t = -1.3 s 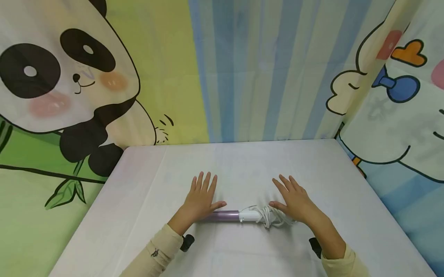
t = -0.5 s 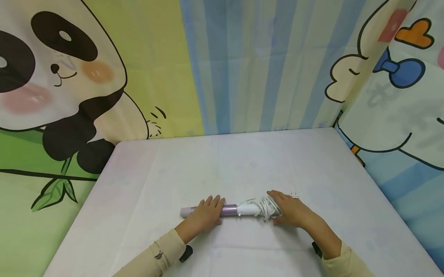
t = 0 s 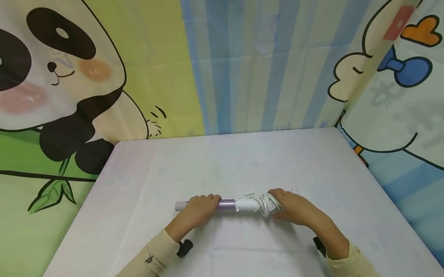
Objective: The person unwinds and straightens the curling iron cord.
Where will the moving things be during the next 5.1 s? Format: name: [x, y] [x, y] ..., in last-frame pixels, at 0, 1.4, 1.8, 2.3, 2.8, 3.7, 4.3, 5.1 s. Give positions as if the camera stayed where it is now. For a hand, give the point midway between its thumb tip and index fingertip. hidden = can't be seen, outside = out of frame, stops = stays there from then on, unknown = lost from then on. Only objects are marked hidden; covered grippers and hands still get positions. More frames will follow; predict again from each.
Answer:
purple and white corded curling iron: [237, 205] [233, 176] [230, 174] [230, 174] [229, 174] [229, 170] stops
left hand: [214, 207] [211, 181] [207, 180] [207, 181] [205, 181] [206, 179] [207, 177] [213, 179]
right hand: [271, 206] [300, 151] [292, 161] [290, 168] [294, 167] [295, 160] [285, 157] [291, 155]

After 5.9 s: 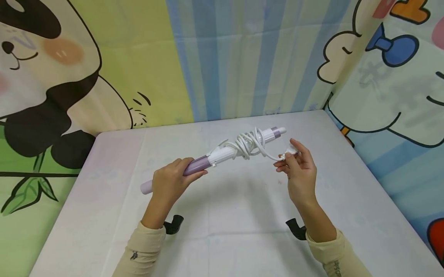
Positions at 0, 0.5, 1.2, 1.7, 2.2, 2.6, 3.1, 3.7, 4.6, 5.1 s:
purple and white corded curling iron: [217, 157] [221, 164] [219, 167] [212, 152] [214, 155] [214, 154] [214, 158] [213, 157] [212, 155] [214, 158]
right hand: [288, 145] [299, 139] [315, 128] [305, 148] [292, 166] [273, 155] [282, 150] [291, 147] [263, 178] [266, 172]

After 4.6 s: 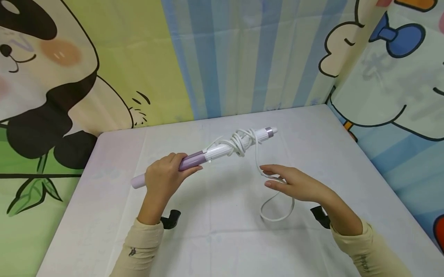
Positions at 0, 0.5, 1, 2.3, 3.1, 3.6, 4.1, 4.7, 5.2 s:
purple and white corded curling iron: [211, 154] [213, 157] [212, 158] [214, 155] [217, 151] [202, 142] [203, 148] [207, 157] [200, 153]
left hand: [191, 164] [192, 167] [191, 168] [192, 165] [195, 160] [183, 154] [184, 159] [188, 166] [178, 162]
right hand: [262, 176] [265, 170] [284, 149] [282, 155] [284, 143] [295, 138] [301, 139] [320, 132] [327, 134]

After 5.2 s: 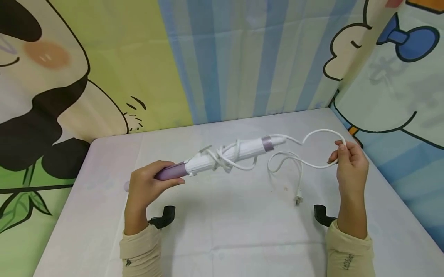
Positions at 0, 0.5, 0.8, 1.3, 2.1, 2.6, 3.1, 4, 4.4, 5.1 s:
purple and white corded curling iron: [200, 164] [188, 152] [189, 153] [193, 155] [206, 169] [209, 176] [211, 176] [187, 155] [193, 166] [202, 183]
left hand: [177, 175] [166, 166] [167, 166] [174, 168] [187, 177] [189, 183] [188, 183] [169, 168] [174, 176] [183, 192]
right hand: [336, 143] [317, 152] [307, 149] [254, 176] [270, 168] [300, 152] [306, 150] [296, 158] [304, 155] [338, 144]

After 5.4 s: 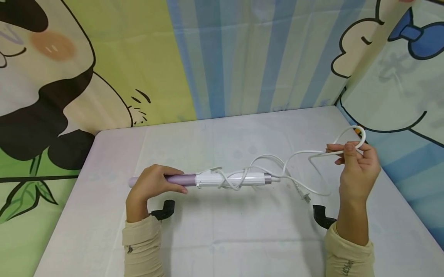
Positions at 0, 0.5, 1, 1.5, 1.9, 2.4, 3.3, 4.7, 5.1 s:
purple and white corded curling iron: [205, 179] [197, 173] [196, 173] [195, 171] [195, 170] [194, 169] [195, 164] [195, 167] [188, 157]
left hand: [183, 186] [176, 180] [174, 179] [173, 178] [173, 177] [172, 176] [174, 173] [171, 177] [165, 169]
right hand: [348, 143] [349, 142] [334, 150] [301, 153] [272, 166] [269, 157] [259, 178] [283, 154] [279, 160]

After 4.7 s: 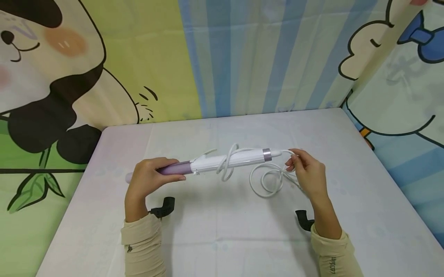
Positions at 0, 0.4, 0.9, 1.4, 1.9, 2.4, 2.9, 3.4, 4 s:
purple and white corded curling iron: [202, 165] [195, 154] [193, 155] [201, 166] [204, 170] [201, 159] stops
left hand: [177, 173] [172, 165] [174, 165] [181, 173] [182, 175] [178, 169] [179, 168] stops
right hand: [289, 154] [286, 160] [289, 162] [301, 150] [309, 146] [303, 147] [284, 152] [250, 190] [254, 185]

